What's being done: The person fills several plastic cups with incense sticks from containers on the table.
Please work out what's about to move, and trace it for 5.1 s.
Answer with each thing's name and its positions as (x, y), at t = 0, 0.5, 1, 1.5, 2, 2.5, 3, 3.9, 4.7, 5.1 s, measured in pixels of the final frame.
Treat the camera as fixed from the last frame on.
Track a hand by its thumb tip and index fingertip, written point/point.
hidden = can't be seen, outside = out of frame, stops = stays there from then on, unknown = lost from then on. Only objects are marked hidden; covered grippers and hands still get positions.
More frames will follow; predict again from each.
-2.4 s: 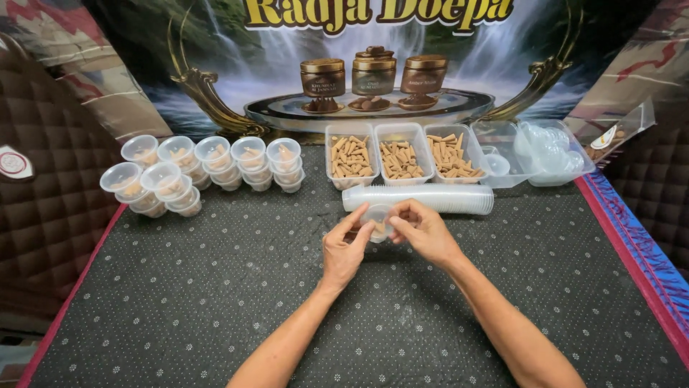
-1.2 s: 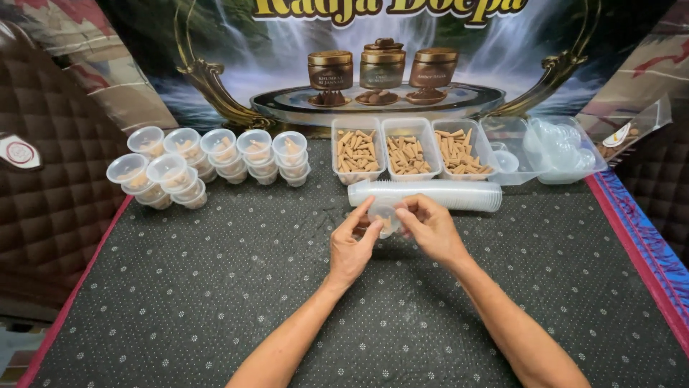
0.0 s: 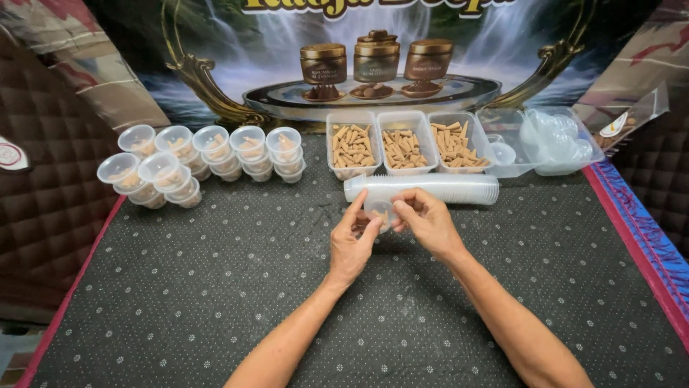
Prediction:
small clear plastic cup with incense cones: (378, 218) (379, 218) (379, 218) (354, 200) (368, 208) (376, 208) (380, 208) (370, 229) (378, 237) (370, 230)
round clear plastic lid: (381, 212) (389, 209) (404, 194) (384, 216) (378, 214) (381, 208) (382, 206) (371, 229) (379, 237) (370, 230)
left hand: (378, 221)/(363, 190) (380, 221)/(364, 192) (389, 238)/(367, 203) (367, 213)/(340, 183) (381, 223)/(356, 188) (381, 222)/(368, 190) (381, 218)/(367, 189) (358, 206)/(372, 204) (373, 215)/(381, 214) (363, 205)/(372, 233)
right hand: (396, 203)/(392, 197) (409, 198)/(411, 183) (417, 193)/(417, 178) (399, 213)/(398, 201) (393, 215)/(397, 209) (398, 208)/(403, 204) (385, 217)/(391, 190) (379, 218)/(371, 209) (377, 216)/(377, 218) (376, 218)/(369, 210)

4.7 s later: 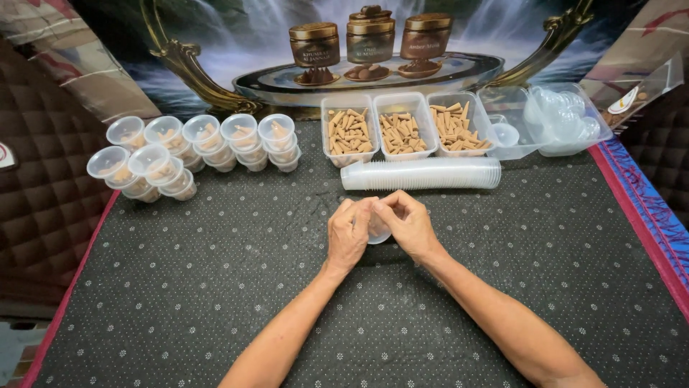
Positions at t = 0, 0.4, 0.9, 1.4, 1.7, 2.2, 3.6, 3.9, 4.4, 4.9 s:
small clear plastic cup with incense cones: (375, 224) (366, 217) (365, 215) (373, 202) (373, 201) (370, 198) (380, 201) (377, 204) (378, 202) (376, 199)
round clear plastic lid: (376, 224) (366, 217) (367, 214) (374, 199) (374, 198) (371, 193) (381, 197) (378, 203) (380, 200) (377, 195)
left hand: (369, 203)/(378, 200) (358, 192)/(369, 220) (353, 191)/(369, 219) (362, 196)/(361, 182) (360, 195)/(359, 182) (358, 193)/(355, 183) (371, 198)/(363, 194) (365, 195)/(364, 187) (371, 198)/(366, 182) (367, 197)/(360, 183)
right hand: (373, 202)/(373, 205) (372, 205)/(365, 196) (375, 208)/(368, 196) (389, 196)/(383, 185) (387, 198)/(381, 184) (382, 205)/(381, 188) (396, 189)/(387, 181) (390, 194)/(385, 183) (394, 194)/(391, 187) (377, 209)/(389, 191)

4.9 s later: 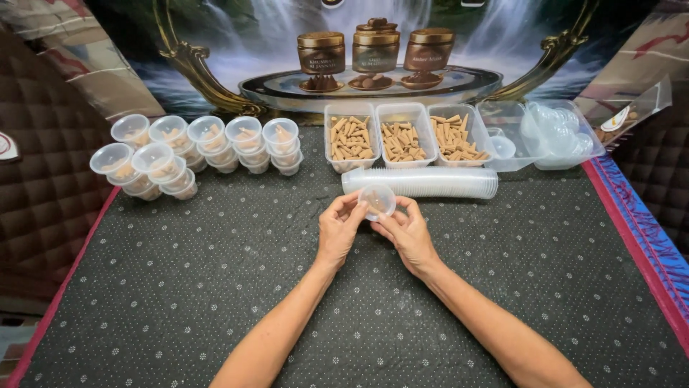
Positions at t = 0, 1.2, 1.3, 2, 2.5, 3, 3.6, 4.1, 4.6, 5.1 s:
left hand: (367, 203)/(360, 189) (370, 208)/(353, 181) (368, 207)/(352, 182) (371, 209)/(348, 181) (369, 207)/(344, 181) (368, 207)/(342, 181) (378, 223)/(363, 183) (370, 229)/(363, 201) (368, 231)/(363, 208) (369, 230)/(363, 211)
right hand: (377, 215)/(389, 197) (376, 217)/(391, 192) (376, 216)/(387, 193) (390, 202)/(385, 190) (380, 210)/(385, 193) (375, 222)/(386, 199) (396, 199)/(398, 189) (373, 229)/(380, 200) (372, 230)/(377, 207) (372, 230)/(377, 209)

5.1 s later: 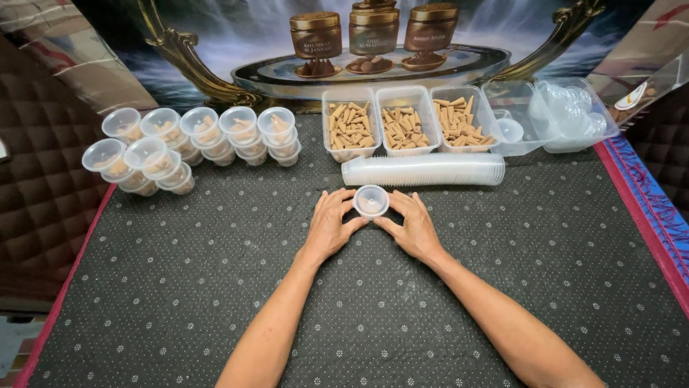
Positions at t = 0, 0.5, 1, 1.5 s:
small clear plastic cup with incense cones: (370, 203) (364, 199) (249, 189) (213, 185)
round clear plastic lid: (370, 199) (363, 196) (248, 185) (211, 181)
left hand: (370, 221)/(365, 201) (364, 217)/(357, 195) (248, 207)/(239, 192) (214, 202)/(202, 189)
right hand: (373, 221)/(378, 199) (366, 217)/(373, 197) (257, 203)/(263, 183) (223, 197)/(229, 180)

